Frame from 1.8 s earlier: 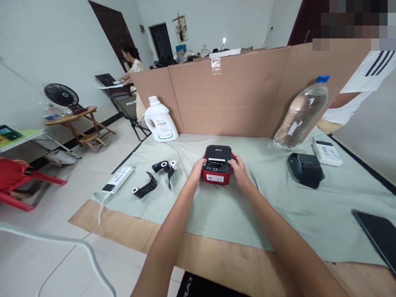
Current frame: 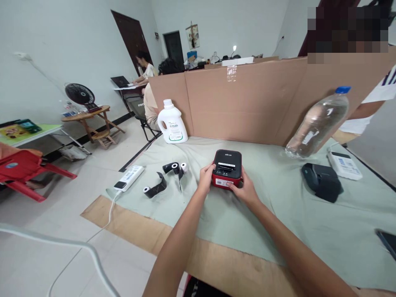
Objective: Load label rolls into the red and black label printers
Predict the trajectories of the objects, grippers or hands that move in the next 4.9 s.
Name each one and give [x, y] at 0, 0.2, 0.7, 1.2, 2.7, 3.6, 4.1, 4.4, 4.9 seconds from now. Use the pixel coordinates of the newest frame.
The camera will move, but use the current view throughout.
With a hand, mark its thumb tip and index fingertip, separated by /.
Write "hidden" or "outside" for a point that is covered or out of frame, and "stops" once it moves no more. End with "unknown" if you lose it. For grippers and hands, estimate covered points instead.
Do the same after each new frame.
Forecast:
red label printer with black lid: [226, 168] [216, 161] [175, 144] [173, 148] stops
small black label printer: [322, 181] [322, 181] [322, 181] [322, 181] [239, 169] [231, 175] stops
left hand: [216, 165]/[218, 162] [205, 157]/[208, 156] [165, 140]/[168, 140] [163, 145]/[165, 146] [226, 211]/[226, 195] [218, 173]/[222, 169] [216, 177]/[223, 169] stops
right hand: [227, 183]/[236, 164] [217, 174]/[225, 155] [173, 152]/[178, 142] [173, 154]/[178, 147] [232, 173]/[257, 162] [241, 178]/[238, 171] [236, 182]/[240, 171] [239, 185]/[240, 172] [239, 185]/[240, 172]

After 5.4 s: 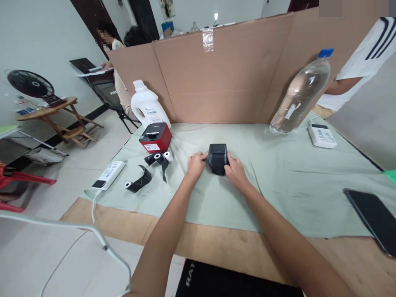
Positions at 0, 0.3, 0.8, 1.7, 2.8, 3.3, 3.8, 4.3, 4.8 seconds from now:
left hand: [200, 160]/[210, 155] [201, 161]/[210, 155] [201, 161]/[210, 154] [201, 160]/[210, 153] [204, 164]/[210, 150] [204, 165]/[209, 151] [205, 163]/[208, 148] [205, 161]/[206, 146] [208, 148]/[209, 138]
right hand: [227, 165]/[227, 152] [226, 165]/[227, 153] [226, 165]/[227, 152] [185, 219]/[173, 224] [225, 157]/[224, 148] stops

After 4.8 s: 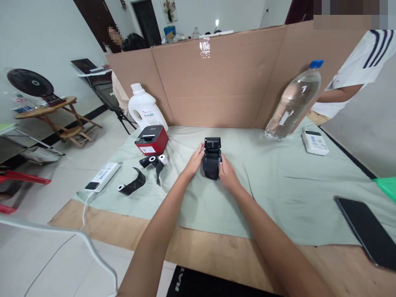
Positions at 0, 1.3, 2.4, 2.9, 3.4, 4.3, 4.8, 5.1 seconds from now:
black label roll with white core: [126, 189] [126, 189] [126, 189] [126, 189] [126, 189] [159, 167] [213, 156] [211, 157]
black label roll with white core: hidden [214, 153] [134, 197] [147, 192] [146, 189] [148, 192] stops
left hand: [203, 152]/[204, 142] [210, 155]/[214, 154] [140, 201]/[133, 197] [151, 197]/[147, 189] [154, 193]/[149, 189] [159, 168]/[156, 157] [213, 153]/[214, 148] [211, 154]/[212, 150]

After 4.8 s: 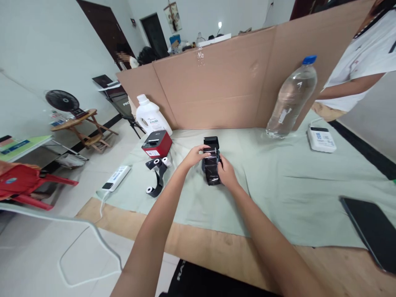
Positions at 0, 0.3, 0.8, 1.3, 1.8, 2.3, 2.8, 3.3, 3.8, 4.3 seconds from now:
small black label printer: [212, 162] [211, 160] [211, 159] [210, 160] [208, 163] [210, 163] [209, 165] [208, 164] [208, 164] [288, 154]
black label roll with white core: [210, 157] [210, 157] [211, 158] [211, 161] [211, 166] [212, 168] [212, 169] [212, 168] hidden hidden
left hand: [211, 154]/[212, 149] [211, 155]/[212, 151] [204, 163]/[198, 161] [211, 175]/[204, 164] [213, 177]/[201, 163] [212, 178]/[201, 160] [213, 178]/[203, 161] [212, 177]/[203, 160] [212, 176]/[202, 161] [215, 181]/[214, 167]
right hand: [219, 162]/[217, 153] [219, 162]/[217, 153] [220, 161]/[218, 153] [216, 140]/[218, 136] [214, 152]/[215, 150] [216, 158]/[216, 151] [212, 158]/[214, 152] [207, 160]/[213, 152] [201, 162]/[213, 151] [279, 148]/[295, 138]

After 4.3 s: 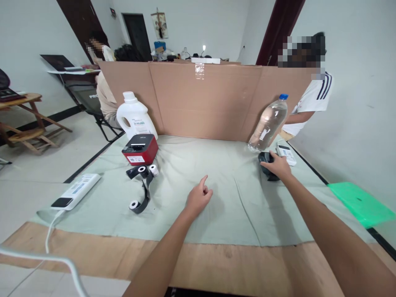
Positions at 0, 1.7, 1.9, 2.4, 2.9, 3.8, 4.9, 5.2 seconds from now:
red label printer with black lid: [140, 150] [179, 140] [201, 160] [204, 167] stops
left hand: [210, 191]/[207, 176] [164, 145]/[169, 149] [188, 165]/[193, 164] [193, 171]/[193, 164] [191, 172]/[193, 164] [192, 168]/[189, 173] [193, 164]/[191, 168] [202, 164]/[207, 163]
right hand: [262, 161]/[272, 153] [174, 155]/[192, 132] [199, 174]/[215, 154] [203, 177]/[218, 161] stops

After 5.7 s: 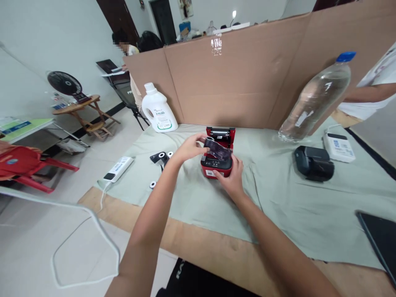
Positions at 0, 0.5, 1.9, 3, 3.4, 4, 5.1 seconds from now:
black label roll with pinkish end: [170, 155] [170, 155] [193, 157] [218, 153] [215, 155] [216, 153] hidden
black label roll with loose tail: [212, 146] [173, 145] stops
left hand: [208, 150]/[210, 140] [172, 148]/[167, 143] [193, 161]/[194, 147] [209, 173]/[205, 174] [209, 168]/[209, 178] [212, 169]/[216, 165] [212, 172]/[216, 168]
right hand: [214, 171]/[230, 154] [213, 171]/[229, 154] [212, 165]/[214, 156] [225, 151]/[226, 149] [225, 155]/[221, 150] [221, 155]/[220, 154] [229, 155]/[232, 146]

